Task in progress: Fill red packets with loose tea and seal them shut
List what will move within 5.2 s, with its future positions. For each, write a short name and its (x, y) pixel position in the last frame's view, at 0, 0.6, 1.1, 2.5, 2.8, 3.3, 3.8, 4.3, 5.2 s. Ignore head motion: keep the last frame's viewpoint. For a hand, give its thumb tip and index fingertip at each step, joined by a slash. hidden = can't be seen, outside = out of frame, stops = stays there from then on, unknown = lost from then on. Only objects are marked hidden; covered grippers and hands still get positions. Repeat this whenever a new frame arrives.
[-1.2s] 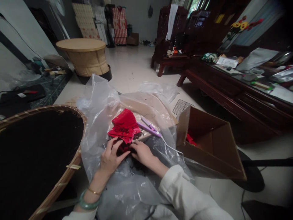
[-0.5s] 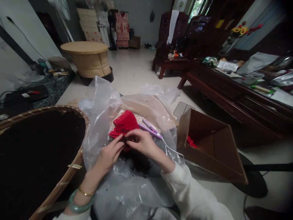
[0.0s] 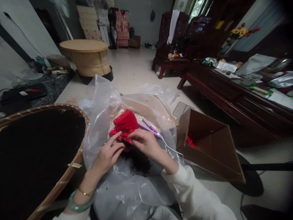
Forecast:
red packet with gold label: (125, 145) (126, 150) (128, 145) (131, 147) (133, 146) (133, 148) (134, 144) (134, 146) (131, 158)
left hand: (121, 147)/(124, 146) (123, 151)/(124, 149) (120, 149)/(125, 148) (127, 152)/(129, 150) (127, 152)/(129, 152) (129, 151)/(131, 147) (131, 146)/(132, 146) (128, 140)/(129, 133) (139, 150)/(137, 146)
right hand: (131, 142)/(125, 140) (126, 155)/(128, 152) (131, 146)/(130, 146) (137, 152)/(133, 150) (139, 146)/(138, 146) (133, 151)/(136, 151) (135, 147)/(139, 145) (136, 139)/(133, 135) (132, 142)/(133, 144)

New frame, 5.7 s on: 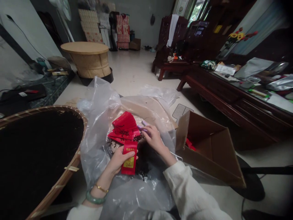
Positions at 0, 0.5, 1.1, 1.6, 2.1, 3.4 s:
left hand: (135, 151)/(134, 147) (136, 152)/(133, 147) (134, 157)/(131, 145) (130, 159)/(135, 155) (130, 159)/(135, 155) (135, 160)/(132, 155)
right hand: (143, 131)/(141, 128) (145, 132)/(147, 125) (132, 158)/(132, 157) (130, 167)/(135, 165) (136, 164)/(136, 162) (134, 156)/(137, 156)

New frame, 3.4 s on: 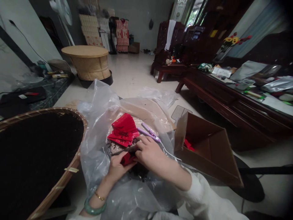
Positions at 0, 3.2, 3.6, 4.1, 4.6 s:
red packet with gold label: (129, 159) (130, 166) (129, 166) (131, 164) (128, 161)
purple heat sealer: (149, 133) hidden (131, 148) (133, 146) (147, 128)
left hand: (135, 161)/(132, 156) (129, 146)/(129, 146) (130, 146)/(129, 147) (132, 148)/(131, 144) (130, 145)/(127, 146)

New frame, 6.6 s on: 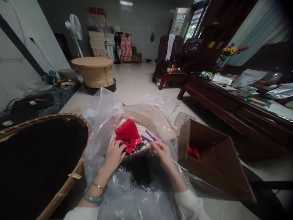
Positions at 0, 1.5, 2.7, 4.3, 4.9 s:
purple heat sealer: (151, 137) (151, 137) (151, 137) (151, 137) (147, 143)
stack of red packets: (127, 131) (118, 131) (117, 135) (110, 139) (116, 128)
flat red packet: (129, 146) (129, 146) (128, 136) (126, 136) (137, 124)
left hand: (124, 151)/(127, 147) (125, 127)/(124, 126) (116, 136)/(115, 137) (111, 136)/(112, 137) (121, 135)/(124, 126)
right hand: (152, 143)/(150, 143) (128, 122)/(128, 118) (134, 135)/(133, 135) (130, 132)/(126, 132) (146, 150)/(143, 133)

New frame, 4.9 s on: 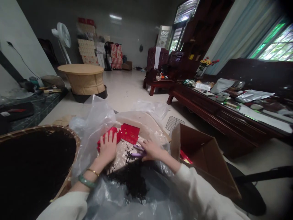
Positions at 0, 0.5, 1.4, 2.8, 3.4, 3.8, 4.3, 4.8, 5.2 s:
purple heat sealer: (141, 152) (150, 140) (150, 147) stops
red packet with gold label: hidden hidden (124, 161) (123, 179) (128, 174) (127, 174) (116, 174) (119, 170) (118, 167)
left hand: (114, 145)/(117, 135) (133, 173)/(137, 162) (120, 164)/(125, 160) (122, 171)/(126, 171) (125, 178)/(125, 163) (120, 179)/(126, 164) (116, 176)/(113, 163) (121, 171)/(122, 158) (115, 167)/(119, 163)
right hand: (141, 158)/(136, 141) (154, 146)/(152, 140) (127, 155)/(125, 148) (131, 171)/(128, 180) (131, 165)/(122, 172) (129, 162)/(117, 174) (135, 195)/(130, 164) (132, 182)/(125, 168) (135, 164)/(134, 158)

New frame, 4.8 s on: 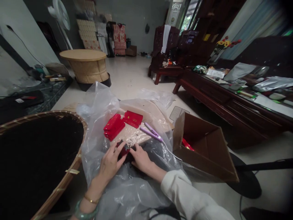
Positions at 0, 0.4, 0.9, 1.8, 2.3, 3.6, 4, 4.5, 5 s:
red packet with gold label: (122, 152) (122, 149) (123, 143) (125, 145) (125, 144) (123, 148) (121, 152) (120, 147) (121, 146)
left hand: (124, 152)/(125, 142) (118, 149)/(122, 145) (124, 144)/(127, 144) (123, 143)/(125, 143) (122, 143)/(124, 143) (117, 148)/(122, 148) (114, 157)/(122, 155) (113, 151)/(123, 149) (116, 150)/(121, 148)
right hand: (134, 162)/(128, 151) (138, 147)/(137, 142) unknown

